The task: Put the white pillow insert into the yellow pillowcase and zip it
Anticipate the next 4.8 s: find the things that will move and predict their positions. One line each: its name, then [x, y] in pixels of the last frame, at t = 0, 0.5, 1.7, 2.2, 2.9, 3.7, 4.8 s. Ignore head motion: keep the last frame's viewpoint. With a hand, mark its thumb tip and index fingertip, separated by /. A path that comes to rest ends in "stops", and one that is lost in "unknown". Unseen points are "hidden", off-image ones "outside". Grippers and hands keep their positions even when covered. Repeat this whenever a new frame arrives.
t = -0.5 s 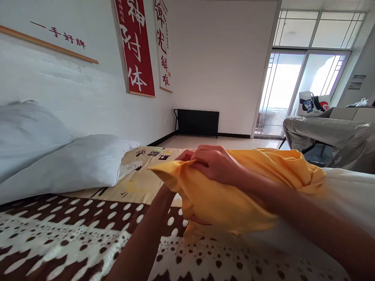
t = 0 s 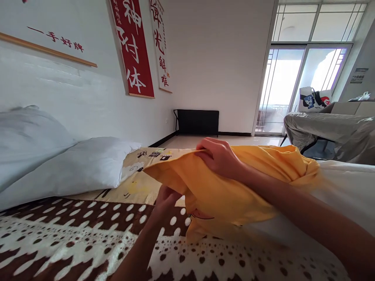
yellow pillowcase with rabbit and carrot print: [226, 194] [228, 193] [231, 190] [231, 193] [228, 192] [224, 191] [215, 186]
right hand: [197, 151]/[199, 157] [209, 145]/[210, 153] [224, 149]/[229, 156] [204, 156]/[205, 158] [205, 156]/[203, 157] [195, 150]/[193, 152] [195, 143]/[191, 147]

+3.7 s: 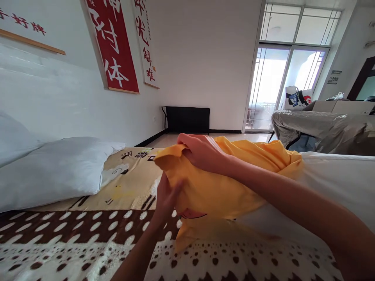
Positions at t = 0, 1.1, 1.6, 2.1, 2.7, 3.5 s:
yellow pillowcase with rabbit and carrot print: [217, 191] [207, 187] [213, 190] [212, 186] [213, 191] [214, 192]
white pillow insert: [325, 195] [325, 195] [325, 195] [325, 195] [325, 195] [314, 188]
right hand: [185, 149]/[182, 151] [185, 141]/[180, 147] [178, 156]/[176, 160] [191, 140]/[185, 141] [187, 142]/[181, 144] [200, 131]/[195, 132]

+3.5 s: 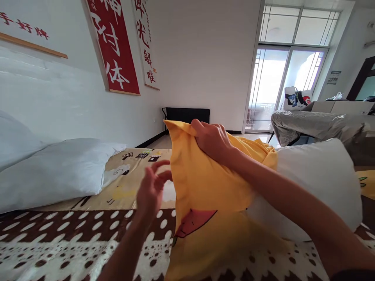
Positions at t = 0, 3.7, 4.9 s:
yellow pillowcase with rabbit and carrot print: [211, 191] [178, 194] [176, 172]
white pillow insert: [308, 187] [263, 197] [286, 172]
left hand: [164, 167]/[174, 163] [156, 173]/[129, 153] [249, 203]/[261, 188]
right hand: [197, 133]/[193, 134] [262, 160]/[256, 159] [269, 133]/[266, 128]

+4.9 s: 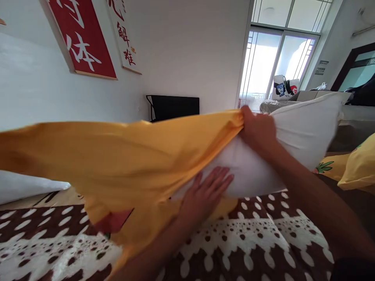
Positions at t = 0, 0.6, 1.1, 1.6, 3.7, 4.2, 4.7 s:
yellow pillowcase with rabbit and carrot print: [138, 164] [202, 163] [204, 163] [197, 159] [197, 176] [198, 176] [203, 174]
white pillow insert: [258, 160] [249, 199] [242, 205] [204, 203] [203, 208] [209, 212] [205, 199]
left hand: [219, 191]/[232, 176] [203, 212]/[204, 201] [219, 180]/[214, 173] [175, 180]/[167, 166] [161, 160]/[163, 167] unknown
right hand: [241, 121]/[240, 116] [242, 153]/[245, 149] [250, 155]/[254, 161] [235, 172]/[235, 167] [226, 160]/[226, 167] [232, 165]/[232, 168] [247, 168]/[248, 170]

